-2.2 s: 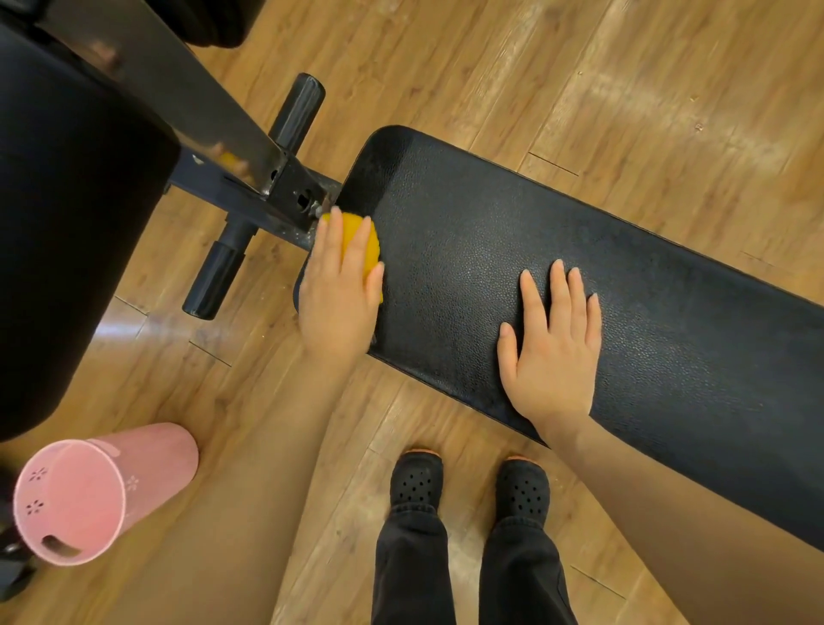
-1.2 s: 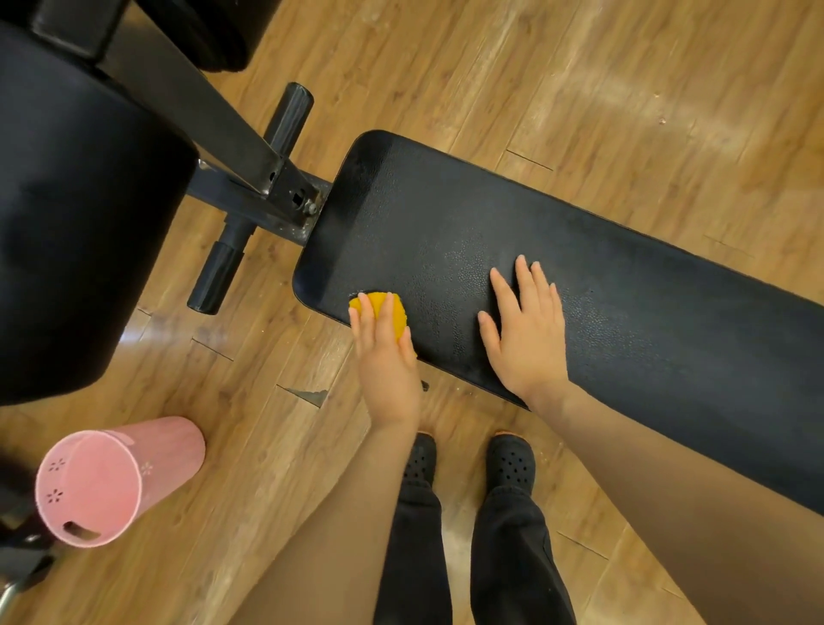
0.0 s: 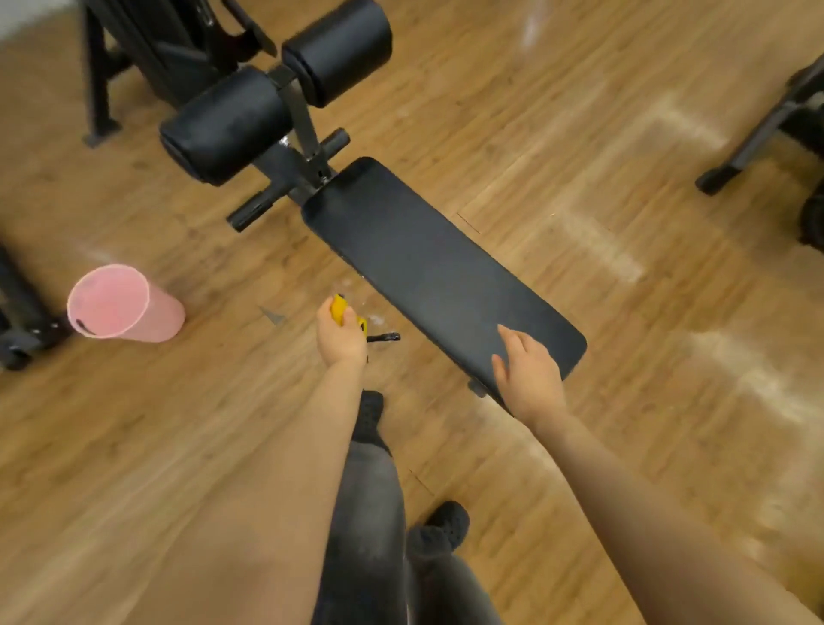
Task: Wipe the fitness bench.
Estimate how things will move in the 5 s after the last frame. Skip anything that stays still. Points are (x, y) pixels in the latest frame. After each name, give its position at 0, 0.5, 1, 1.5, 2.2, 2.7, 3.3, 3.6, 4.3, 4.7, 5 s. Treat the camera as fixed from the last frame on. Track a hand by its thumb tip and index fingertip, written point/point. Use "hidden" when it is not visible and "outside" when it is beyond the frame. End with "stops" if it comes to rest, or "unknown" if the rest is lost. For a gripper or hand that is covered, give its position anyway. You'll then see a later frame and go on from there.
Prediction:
yellow cleaning cloth: (341, 313) (358, 327) (361, 298) (368, 284) (369, 283) (332, 246) (301, 209) (348, 263) (399, 312) (388, 297) (437, 348)
left hand: (347, 308)/(335, 298) (356, 324)/(342, 321) (360, 295)/(345, 296) (368, 282)/(357, 278) (369, 279)/(354, 275) (329, 245)/(318, 239) (300, 215)/(295, 210) (348, 261)/(335, 254) (400, 310)/(385, 301) (383, 298)/(374, 290) (441, 350)/(426, 342)
right hand: (495, 353)/(504, 325) (435, 293)/(426, 269) (395, 259)/(380, 244) (352, 242)/(343, 226) (352, 242)/(342, 226) (353, 242)/(343, 226) (353, 242)/(343, 226) (353, 243)/(343, 226) (356, 247)/(347, 231) (428, 313)/(415, 298) (428, 312)/(414, 298)

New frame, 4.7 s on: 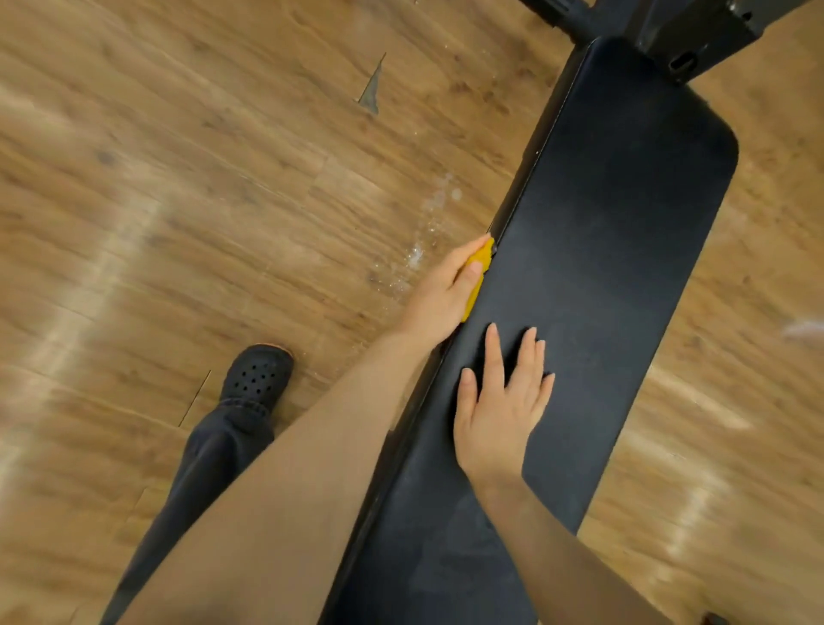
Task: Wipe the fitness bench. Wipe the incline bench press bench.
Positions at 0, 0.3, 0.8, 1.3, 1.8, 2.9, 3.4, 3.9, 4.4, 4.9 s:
yellow cleaning cloth: (478, 271) (406, 408) (423, 384) (371, 496) (327, 563) outside outside outside outside outside
left hand: (475, 263)/(482, 238) (405, 420)/(410, 380) (421, 396)/(424, 354) (372, 510)/(368, 457) (336, 576)/(320, 512) outside outside outside outside outside
right hand: (473, 366)/(492, 327) (473, 365)/(492, 325) (454, 398)/(472, 355) (445, 421)/(460, 379) (426, 532)/(438, 478) outside outside outside outside outside

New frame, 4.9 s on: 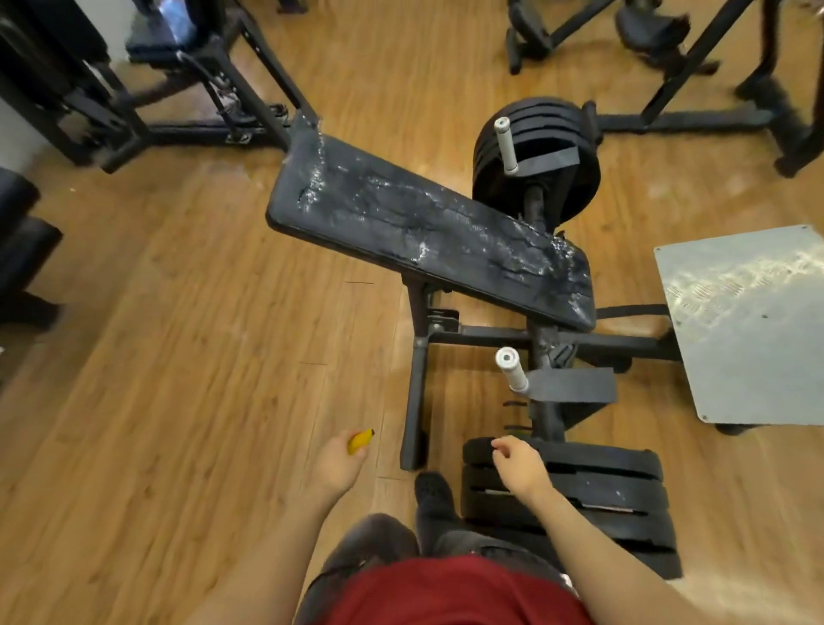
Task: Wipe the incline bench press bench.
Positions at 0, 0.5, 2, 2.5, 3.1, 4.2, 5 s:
yellow cleaning cloth: (360, 441) (340, 207) (292, 168) (284, 179) (293, 143) (268, 196) (294, 165)
left hand: (366, 444)/(359, 432) (343, 210)/(343, 197) (296, 174)/(294, 160) (283, 180)/(282, 163) (292, 140)/(291, 129) (273, 193)/(267, 183) (303, 181)/(305, 164)
right hand: (497, 453)/(493, 444) (432, 284)/(435, 269) (362, 198)/(373, 190) (349, 187)/(358, 174) (308, 174)/(316, 159) (309, 175)/(316, 160) (357, 202)/(367, 190)

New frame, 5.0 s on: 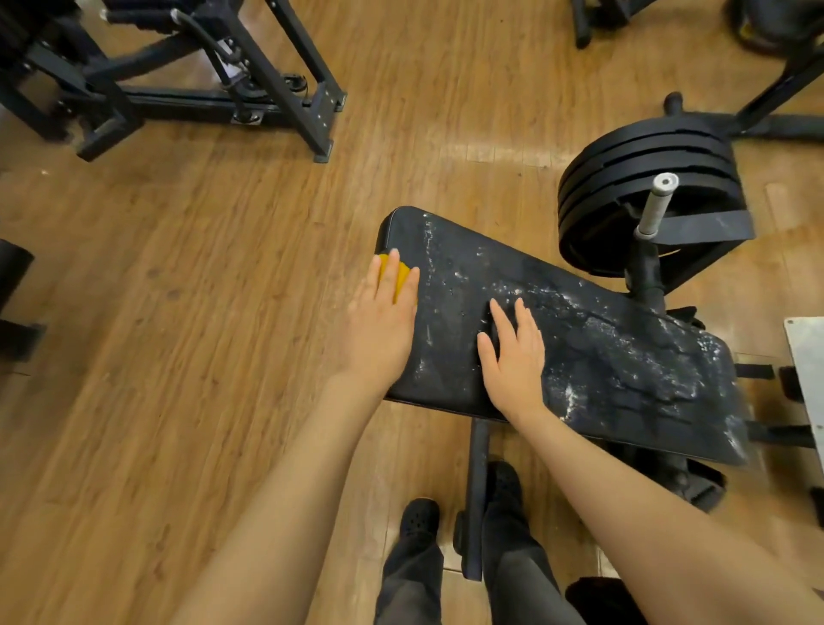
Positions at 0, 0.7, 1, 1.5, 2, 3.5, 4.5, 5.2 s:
yellow cleaning cloth: (391, 274) (431, 217) (418, 272) (428, 280) (443, 254) (437, 304) (425, 260) (442, 266)
left hand: (409, 305)/(408, 270) (431, 231)/(435, 204) (417, 303)/(421, 270) (427, 312)/(433, 276) (438, 277)/(450, 250) (431, 329)/(440, 306) (435, 283)/(429, 249) (447, 288)/(444, 257)

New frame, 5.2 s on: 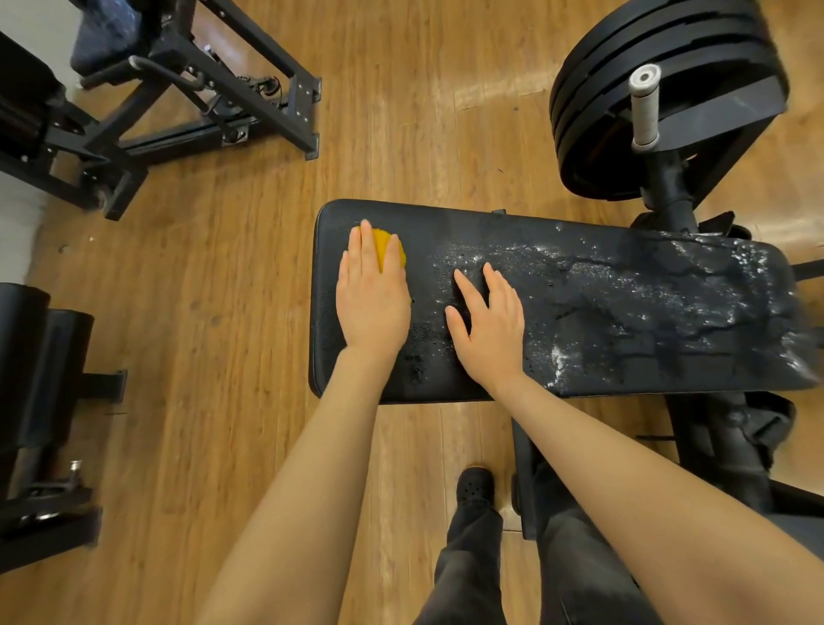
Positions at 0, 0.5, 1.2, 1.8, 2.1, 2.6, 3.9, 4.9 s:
yellow cleaning cloth: (384, 254) (399, 299) (441, 286) (451, 322) (452, 314) (475, 251) (466, 270) (468, 364)
left hand: (394, 275)/(385, 243) (409, 313)/(396, 281) (450, 300)/(439, 264) (456, 347)/(461, 313) (455, 344)/(461, 306) (484, 266)/(485, 233) (477, 288)/(475, 255) (413, 281)/(404, 244)
right hand: (454, 305)/(462, 273) (502, 308)/(511, 278) (502, 309)/(511, 280) (501, 309)/(510, 279) (502, 309)/(511, 279) (501, 308)/(510, 278) (507, 309)/(514, 280) (446, 386)/(457, 346)

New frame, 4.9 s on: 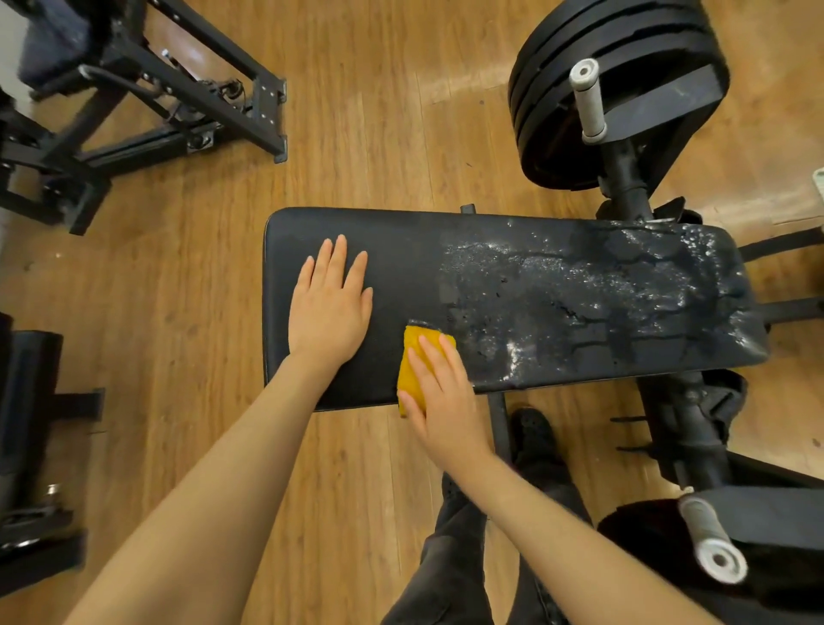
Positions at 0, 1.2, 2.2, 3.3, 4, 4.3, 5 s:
yellow cleaning cloth: (422, 363) (436, 303) (424, 242) (427, 265) (446, 297) (498, 254) (484, 275)
left hand: (365, 286)/(355, 249) (374, 272)/(369, 237) (378, 270)/(374, 233) stops
right hand: (401, 387)/(412, 347) (420, 309)/(439, 286) (413, 249)/(422, 219) (408, 275)/(426, 245) (423, 310)/(448, 277) (488, 260)/(511, 235) (468, 283)/(491, 256)

